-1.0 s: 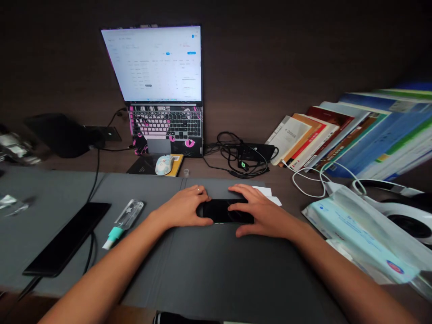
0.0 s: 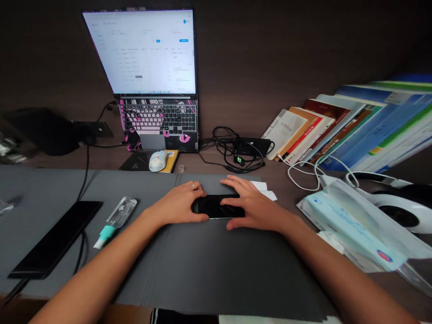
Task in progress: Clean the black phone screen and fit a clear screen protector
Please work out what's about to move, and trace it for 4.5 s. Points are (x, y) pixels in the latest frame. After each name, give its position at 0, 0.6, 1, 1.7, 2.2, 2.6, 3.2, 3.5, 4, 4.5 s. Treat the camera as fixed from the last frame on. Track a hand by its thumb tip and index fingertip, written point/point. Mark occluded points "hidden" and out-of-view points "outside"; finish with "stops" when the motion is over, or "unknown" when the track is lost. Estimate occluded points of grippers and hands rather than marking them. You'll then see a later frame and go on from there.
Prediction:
white cleaning wipe: (263, 190) (263, 190) (254, 194) (219, 204) (220, 201) (231, 203) (211, 211) (221, 197) (222, 206) (213, 209)
right hand: (227, 228)/(222, 205) (228, 227)/(224, 208) (251, 194)/(248, 189) (219, 203)/(221, 209) (220, 200)/(224, 205) (228, 201)/(236, 207) (213, 210)/(217, 214) (223, 199)/(224, 204) (223, 209)/(222, 212) (217, 217)/(214, 215)

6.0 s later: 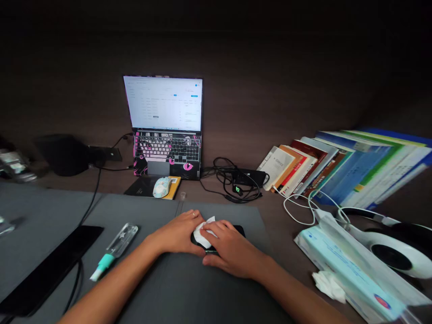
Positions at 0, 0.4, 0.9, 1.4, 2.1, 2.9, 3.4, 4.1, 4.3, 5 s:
white cleaning wipe: (204, 233) (212, 244) (212, 239) (208, 230) (215, 230) (232, 235) (223, 230) (214, 241) (208, 246) (211, 244)
right hand: (202, 266)/(199, 234) (209, 271)/(210, 252) (208, 262)/(209, 252) (205, 251)/(205, 238) (213, 236)/(212, 237) (229, 229)/(231, 235) (220, 224)/(224, 231) (212, 234)/(214, 241) (207, 252)/(205, 250) (216, 250)/(210, 250)

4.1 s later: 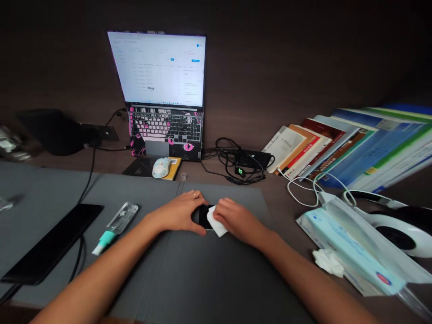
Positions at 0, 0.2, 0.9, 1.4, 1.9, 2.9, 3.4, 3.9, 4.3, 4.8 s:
white cleaning wipe: (217, 221) (211, 225) (214, 224) (213, 221) (218, 217) (219, 230) (223, 221) (233, 211) (234, 208) (230, 210)
right hand: (215, 214)/(217, 221) (210, 230)/(207, 229) (218, 229)/(212, 229) (213, 242)/(209, 229) (212, 245)/(216, 229) (213, 250)/(212, 228) (213, 229)/(219, 219) (232, 208)/(232, 213) (233, 205)/(234, 211) (229, 206)/(231, 213)

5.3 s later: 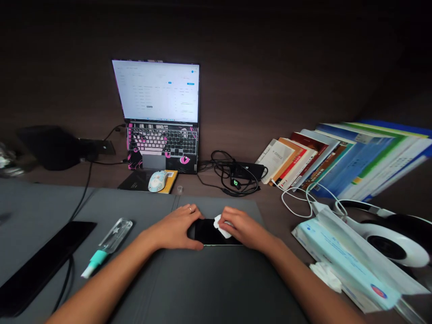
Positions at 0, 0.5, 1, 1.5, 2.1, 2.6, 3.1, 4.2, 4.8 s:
white cleaning wipe: (221, 226) (219, 225) (206, 237) (205, 228) (205, 229) (205, 237) (210, 233) (207, 228) (209, 228)
left hand: (200, 247)/(204, 223) (200, 247)/(203, 223) (202, 248)/(203, 224) (202, 247)/(203, 224) (202, 247)/(203, 223) (200, 253)/(203, 222) (197, 255)/(203, 222) (200, 256)/(206, 210) (202, 251)/(204, 219)
right hand: (219, 225)/(221, 230) (217, 224)/(218, 231) (207, 245)/(202, 236) (201, 246)/(199, 230) (199, 247)/(198, 226) (205, 247)/(209, 244) (209, 234)/(214, 241) (199, 248)/(202, 226) (210, 229)/(206, 227)

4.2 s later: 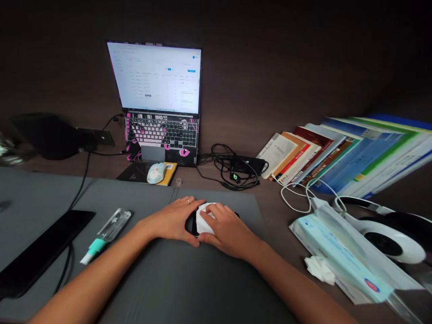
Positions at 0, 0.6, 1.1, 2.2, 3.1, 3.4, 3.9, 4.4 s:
white cleaning wipe: (205, 220) (207, 220) (224, 222) (197, 227) (240, 222) (224, 218) (214, 228) (202, 238)
left hand: (197, 246)/(204, 202) (199, 242)/(203, 211) (199, 238)/(198, 214) (196, 240)/(194, 220) (197, 239)/(200, 216) (197, 239)/(202, 212) (197, 239)/(204, 197) (194, 208)/(195, 221)
right hand: (196, 238)/(200, 218) (208, 221)/(204, 219) (221, 220)/(219, 223) (188, 223)/(189, 215) (226, 214)/(227, 208) (214, 215)/(215, 209) unknown

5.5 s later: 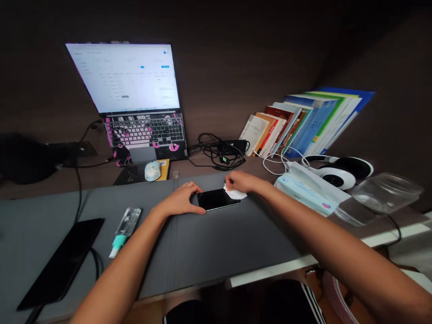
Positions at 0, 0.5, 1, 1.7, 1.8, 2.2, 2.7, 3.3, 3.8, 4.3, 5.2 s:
white cleaning wipe: (235, 193) (219, 193) (222, 195) (221, 197) (222, 194) (220, 198) (218, 202) (225, 194) (221, 191) (220, 197) (213, 206)
right hand: (224, 189)/(223, 185) (216, 192)/(215, 195) (222, 191)/(220, 194) (219, 197)/(215, 196) (220, 192)/(219, 195) (220, 203)/(214, 200) (220, 201)/(212, 201) (221, 195)/(222, 200) (221, 195)/(221, 199) (219, 203)/(213, 199) (215, 209)/(210, 209)

